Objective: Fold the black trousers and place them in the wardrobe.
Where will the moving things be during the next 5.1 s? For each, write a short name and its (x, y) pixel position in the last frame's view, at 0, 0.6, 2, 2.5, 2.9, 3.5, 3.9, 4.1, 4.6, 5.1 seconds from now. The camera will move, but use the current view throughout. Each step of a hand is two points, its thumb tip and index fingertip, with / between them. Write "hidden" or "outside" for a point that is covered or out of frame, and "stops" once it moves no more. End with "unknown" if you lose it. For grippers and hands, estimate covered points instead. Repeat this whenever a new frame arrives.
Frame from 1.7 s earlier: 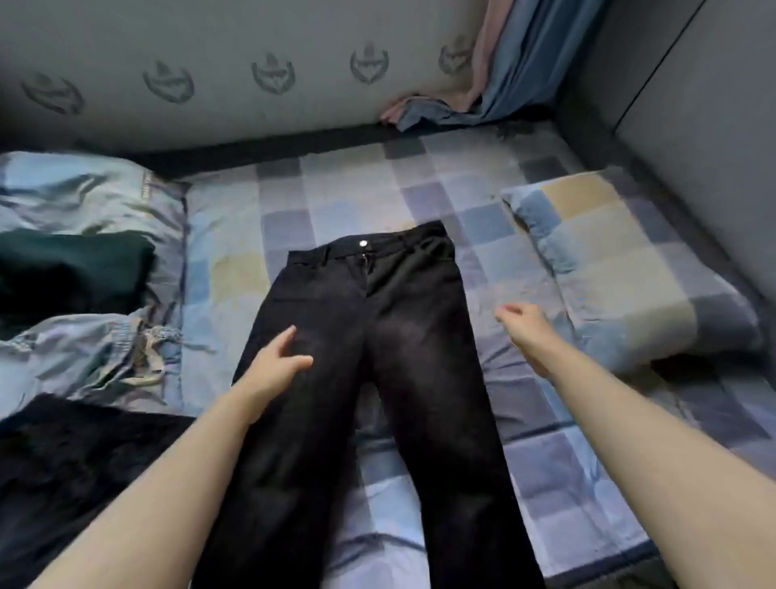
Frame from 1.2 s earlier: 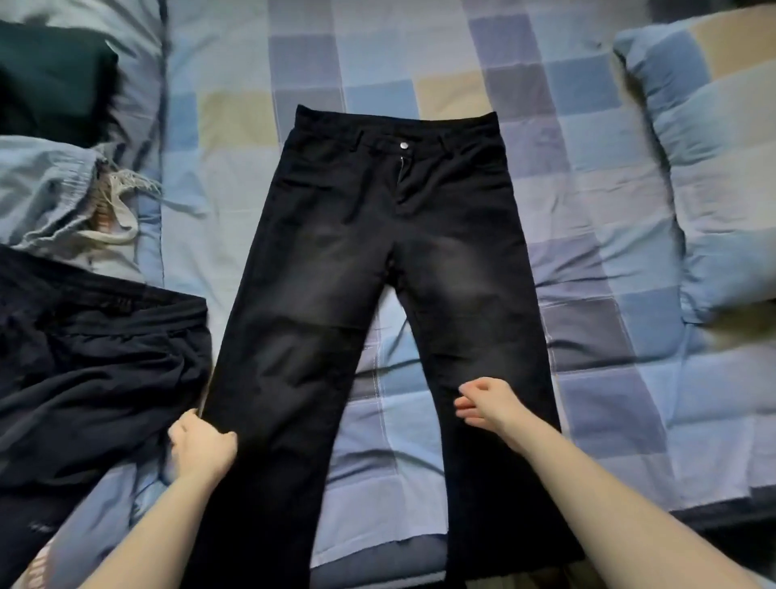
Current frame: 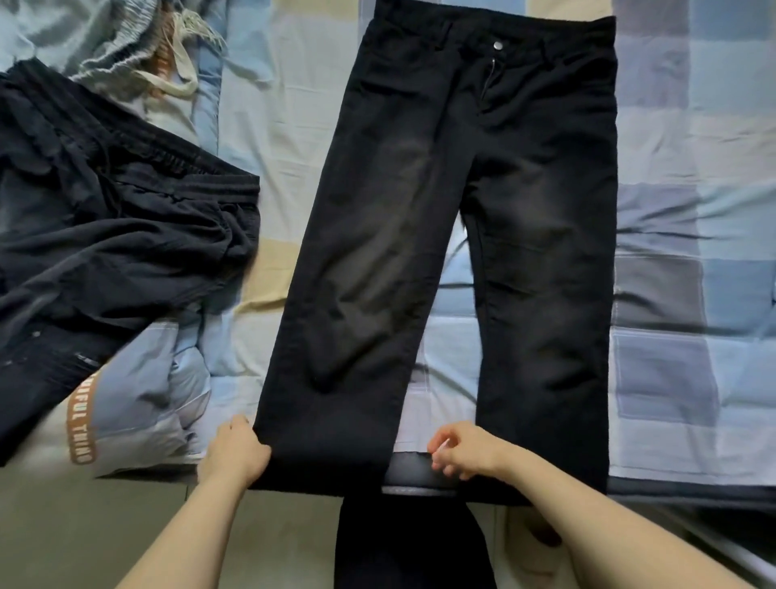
black trousers: (455, 219) (464, 208) (437, 231) (376, 242) (374, 239) (388, 240) (382, 207) (378, 217) (377, 250) (375, 276)
left hand: (263, 446)/(249, 434) (511, 399)/(520, 365) (448, 405)/(441, 400) (278, 394)/(287, 358) (290, 387)/(300, 368) (332, 234)/(330, 236) (311, 189)/(310, 189) (320, 227)/(320, 232) (316, 331)/(313, 328) (292, 387)/(285, 382)
right hand: (435, 458)/(430, 458) (623, 363)/(613, 376) (540, 148)/(548, 135) (369, 142)/(378, 102) (352, 133)/(381, 104) (380, 101)/(353, 91) (395, 33)/(384, 9) (378, 91)/(357, 40) (428, 218)/(449, 217) (451, 242)/(452, 251)

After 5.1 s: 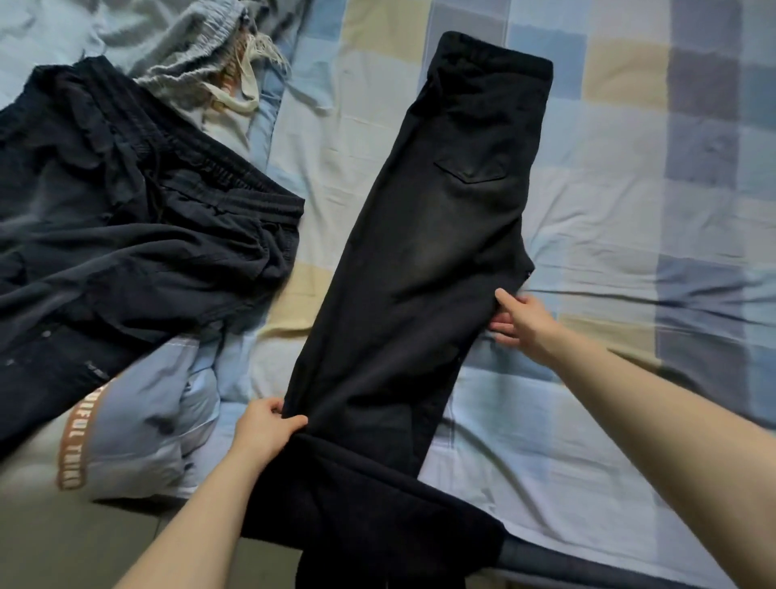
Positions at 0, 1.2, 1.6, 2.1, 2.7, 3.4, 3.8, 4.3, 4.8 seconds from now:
black trousers: (406, 316) (394, 334) (395, 335) (394, 359) (389, 419) (395, 417) (426, 369) (428, 327) (417, 335)
left hand: (303, 425)/(297, 419) (271, 475)/(259, 483) (260, 464)/(238, 481) (268, 548)/(277, 530) outside/(279, 581) outside (269, 448)/(294, 466) (320, 470)/(322, 454) (309, 482)/(313, 488)
right hand: (492, 293)/(491, 301) (405, 485)/(399, 475) (385, 524)/(397, 518) (395, 549)/(385, 543) outside outside (556, 545)/(528, 523) (458, 480)/(455, 476) (438, 467)/(453, 448)

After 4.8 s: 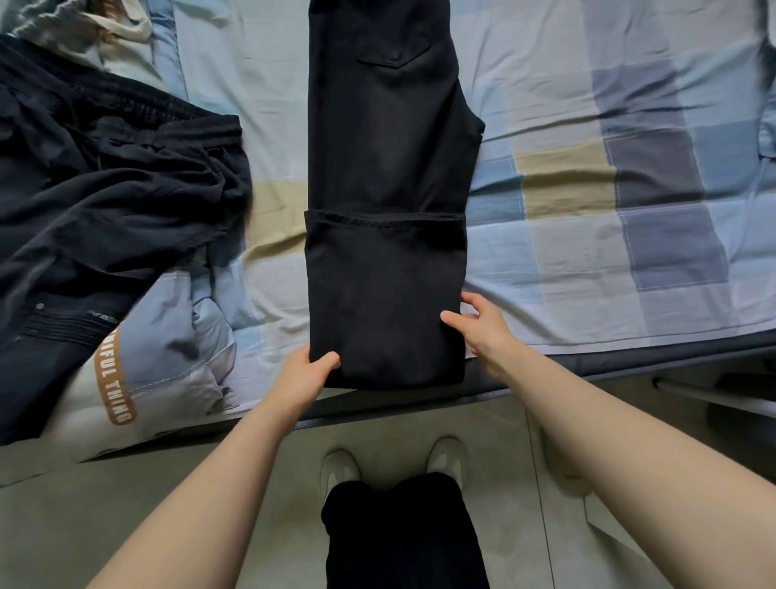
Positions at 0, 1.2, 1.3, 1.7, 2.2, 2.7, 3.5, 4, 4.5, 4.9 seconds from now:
black trousers: (388, 200) (438, 260) (454, 269) (451, 181) (415, 139) (426, 142) (409, 172) (403, 167) (405, 126) (402, 128)
left hand: (336, 360)/(341, 361) (352, 490)/(321, 527) (362, 503)/(329, 557) (349, 330)/(334, 348) (442, 287)/(455, 289) (456, 265)/(443, 263) (449, 274)/(441, 275) (437, 224)/(423, 230) (367, 100)/(350, 61) (357, 193)/(345, 199)
right hand: (444, 312)/(453, 297) (544, 466)/(535, 406) (570, 472)/(555, 409) (571, 321)/(552, 328) (532, 235)/(520, 250) (512, 285)/(504, 303) (474, 203)/(481, 185) (508, 254)/(463, 235) (491, 161)/(466, 185) (457, 165)/(467, 157)

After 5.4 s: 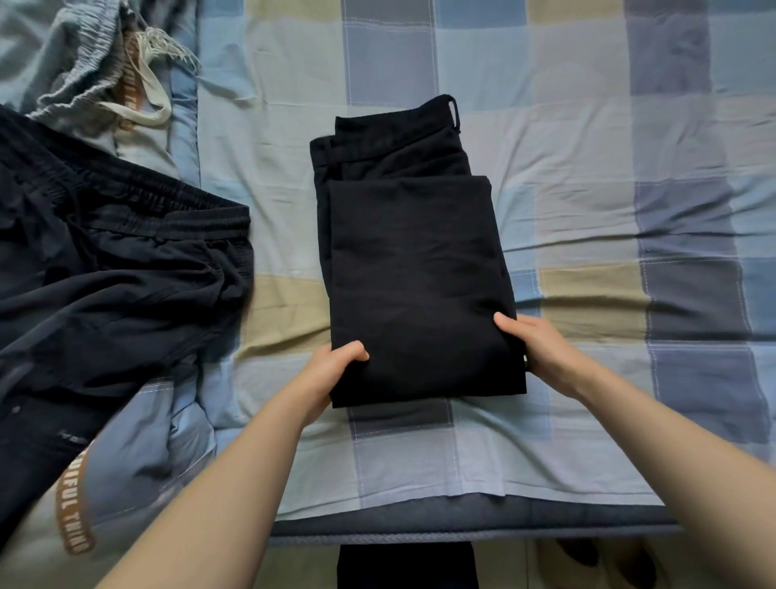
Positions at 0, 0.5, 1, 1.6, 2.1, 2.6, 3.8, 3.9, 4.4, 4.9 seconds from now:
black trousers: (415, 261) (415, 273) (422, 273) (426, 267) (425, 268) (415, 289) (418, 351) (424, 389) (415, 282) (411, 281)
left hand: (369, 358)/(374, 351) (330, 302)/(339, 302) (351, 180)/(353, 170) (349, 263)/(352, 279) (385, 343)/(387, 325) (368, 403)/(372, 402) (353, 451)/(331, 432) (349, 489)/(306, 427) (310, 238)/(320, 258) (361, 303)/(350, 295)
right hand: (491, 318)/(480, 328) (482, 307)/(485, 300) (480, 278)/(477, 241) (476, 313)/(465, 300) (481, 341)/(470, 328) (491, 374)/(507, 347) (508, 433)/(523, 392) (523, 472)/(526, 410) (544, 195)/(516, 215) (461, 277)/(464, 269)

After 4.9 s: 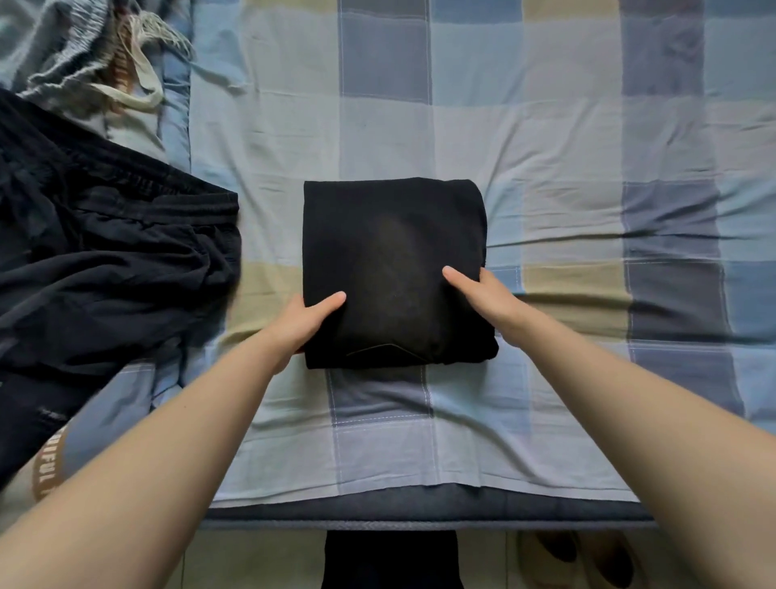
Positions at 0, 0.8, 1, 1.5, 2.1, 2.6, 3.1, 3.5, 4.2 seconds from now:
black trousers: (395, 272) (422, 350) (500, 473) hidden hidden hidden hidden hidden hidden
left hand: (344, 292)/(335, 284) (349, 338)/(352, 340) (349, 387)/(360, 381) unknown
right hand: (444, 270)/(449, 262) (480, 348)/(478, 344) (563, 458)/(550, 428) unknown

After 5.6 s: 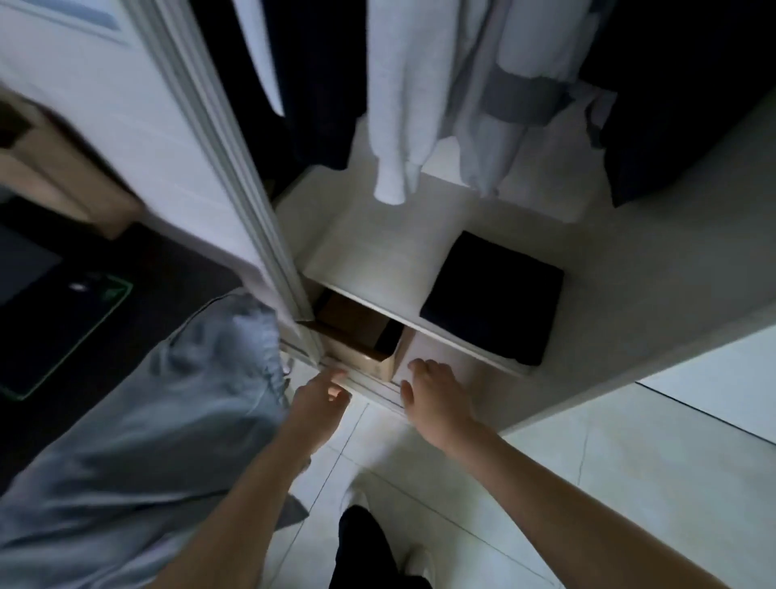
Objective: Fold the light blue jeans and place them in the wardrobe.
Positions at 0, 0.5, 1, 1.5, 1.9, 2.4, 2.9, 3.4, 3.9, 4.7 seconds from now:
light blue jeans: (164, 431) (164, 431) (203, 430) (215, 439) (176, 445) (183, 444) (142, 455) (115, 588) outside outside
left hand: (343, 392)/(348, 375) outside/(15, 560) outside outside outside outside outside outside unknown
right hand: (401, 376)/(409, 363) (175, 446)/(177, 409) (127, 430)/(128, 380) (191, 312)/(231, 305) (135, 312)/(146, 321) (41, 356)/(127, 312) (1, 325)/(29, 338) outside unknown

